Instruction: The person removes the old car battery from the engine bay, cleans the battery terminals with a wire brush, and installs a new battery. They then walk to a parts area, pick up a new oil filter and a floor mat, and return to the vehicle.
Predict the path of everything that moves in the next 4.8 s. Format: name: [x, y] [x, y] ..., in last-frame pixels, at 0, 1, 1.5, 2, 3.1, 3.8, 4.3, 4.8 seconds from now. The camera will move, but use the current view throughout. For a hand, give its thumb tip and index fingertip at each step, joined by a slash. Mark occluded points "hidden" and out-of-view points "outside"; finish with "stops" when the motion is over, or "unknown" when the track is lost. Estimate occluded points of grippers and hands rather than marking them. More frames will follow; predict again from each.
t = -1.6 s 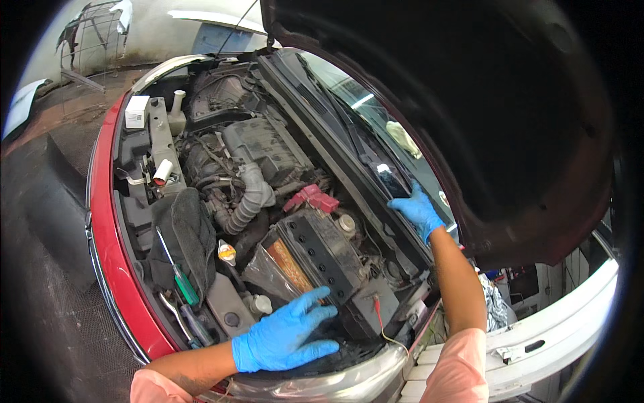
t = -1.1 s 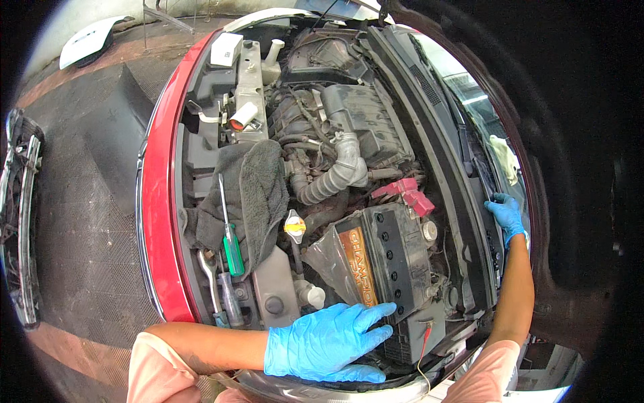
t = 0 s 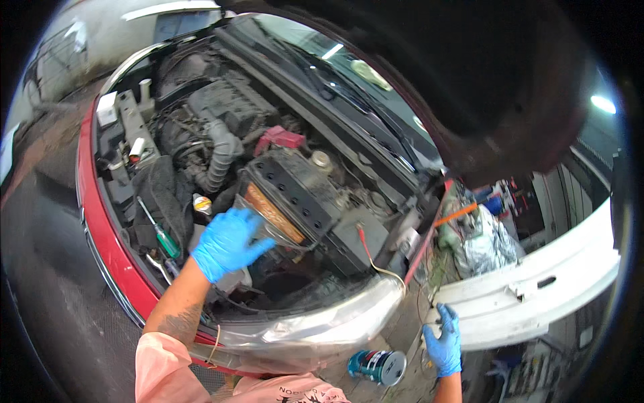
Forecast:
black battery vent cap: hidden hidden hidden [397, 149] [327, 219] stops
left hand: [271, 245]/[258, 224] [184, 321]/[163, 303] [184, 279]/[168, 263] [220, 199]/[212, 180] [214, 203]/[209, 183] [219, 203]/[210, 184] stops
right hand: [424, 330]/[440, 306] [434, 213]/[440, 188] [392, 147]/[389, 141] [392, 146]/[397, 146] [323, 228]/[317, 222] [321, 231]/[317, 223] [319, 230]/[322, 224] [315, 225]/[328, 223]

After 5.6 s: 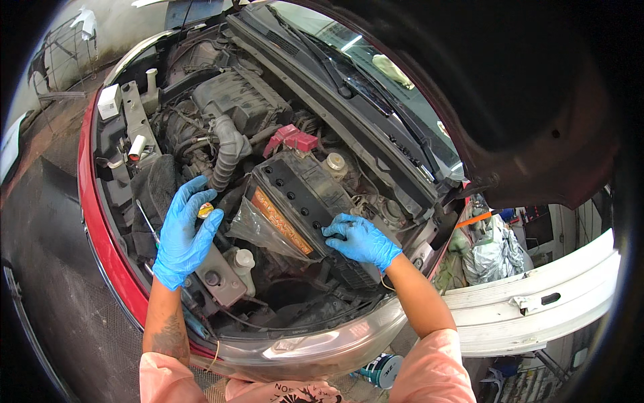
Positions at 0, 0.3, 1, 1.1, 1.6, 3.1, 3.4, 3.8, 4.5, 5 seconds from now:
black battery vent cap: hidden hidden hidden hidden [416, 161] [323, 210] [320, 222] [318, 224] hidden hidden
left hand: [216, 213]/[212, 196] [214, 214]/[209, 197] [216, 217]/[209, 198] [216, 217]/[208, 199] [213, 218]/[206, 198] [213, 217]/[208, 199] [216, 218]/[210, 198] [215, 218]/[209, 198] [264, 225]/[261, 211] [273, 191]/[263, 184]
right hand: [324, 239]/[326, 233] [329, 238]/[331, 231] [402, 154]/[403, 148] [416, 155]/[413, 146] [413, 165]/[413, 161] [322, 217]/[318, 205] [317, 230]/[313, 220] [313, 231]/[314, 223] [300, 217]/[306, 212] [356, 246]/[355, 237]

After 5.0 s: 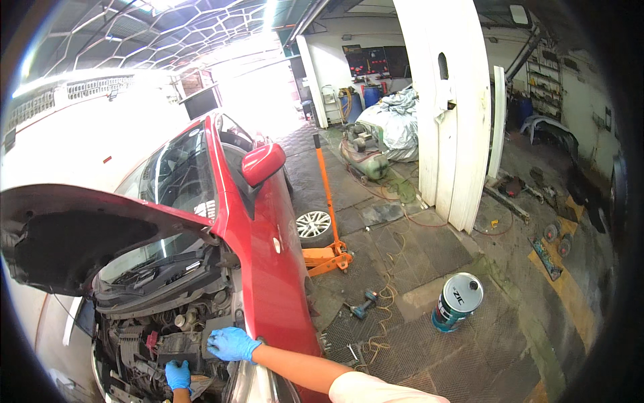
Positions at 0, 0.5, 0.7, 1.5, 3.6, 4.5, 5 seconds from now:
black battery vent cap: hidden hidden hidden hidden [180, 271] [162, 370] [166, 368]
left hand: [186, 363]/[180, 366] [182, 364]/[176, 364] [181, 361]/[175, 362] [184, 361]/[180, 362] [163, 398]/[153, 394] stops
right hand: [211, 349]/[214, 343] [209, 355]/[213, 349] [210, 354]/[213, 349] [210, 350]/[215, 346] [193, 266]/[196, 260] [188, 362]/[181, 362] [191, 359]/[185, 360]

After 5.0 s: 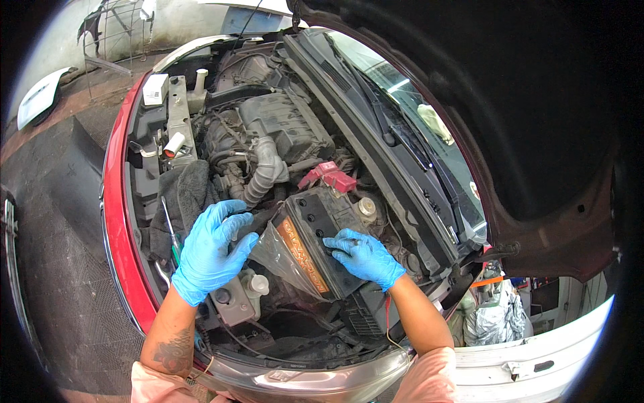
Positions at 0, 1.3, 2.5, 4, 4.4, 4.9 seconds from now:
black battery vent cap: hidden hidden [436, 207] [321, 232] stops
right hand: [335, 256]/[327, 242] [329, 254]/[333, 245] [435, 208]/[435, 205] [322, 237]/[315, 227] stops

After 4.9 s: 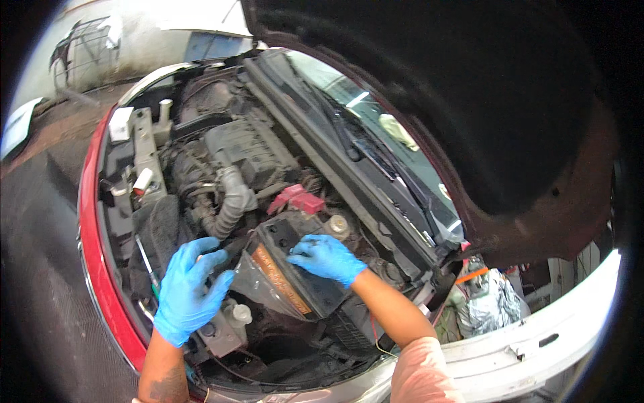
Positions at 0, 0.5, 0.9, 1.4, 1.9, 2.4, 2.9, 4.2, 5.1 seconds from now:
black battery vent cap: hidden hidden hidden hidden [408, 213] [401, 210] [403, 210] [289, 238] [286, 239]
right hand: [292, 259]/[291, 250] [330, 223]/[341, 221] [401, 211]/[407, 214] [401, 213]/[404, 210] [406, 218]/[408, 212] [403, 216]/[400, 207] [402, 212]/[403, 208] [291, 236]/[292, 230] [291, 243]/[283, 233]

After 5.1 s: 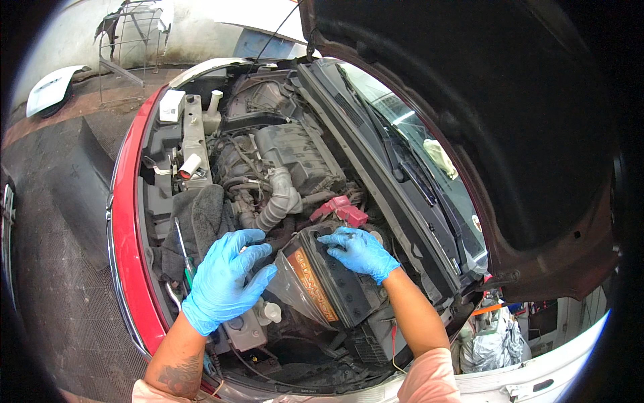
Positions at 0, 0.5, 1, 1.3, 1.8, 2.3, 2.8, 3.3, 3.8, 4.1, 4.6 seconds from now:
black battery vent cap: hidden hidden hidden hidden [433, 214] [317, 229] [315, 233] [314, 232] [316, 234] [323, 233] [315, 240]
right hand: [330, 251]/[323, 240] [321, 250]/[326, 246] [321, 249]/[335, 250] [420, 208]/[426, 215] [425, 216]/[428, 212] [322, 235]/[315, 224] [320, 240]/[315, 228] [316, 236]/[316, 227] [314, 239]/[317, 236] [316, 236]/[315, 232] [400, 309]/[404, 307]

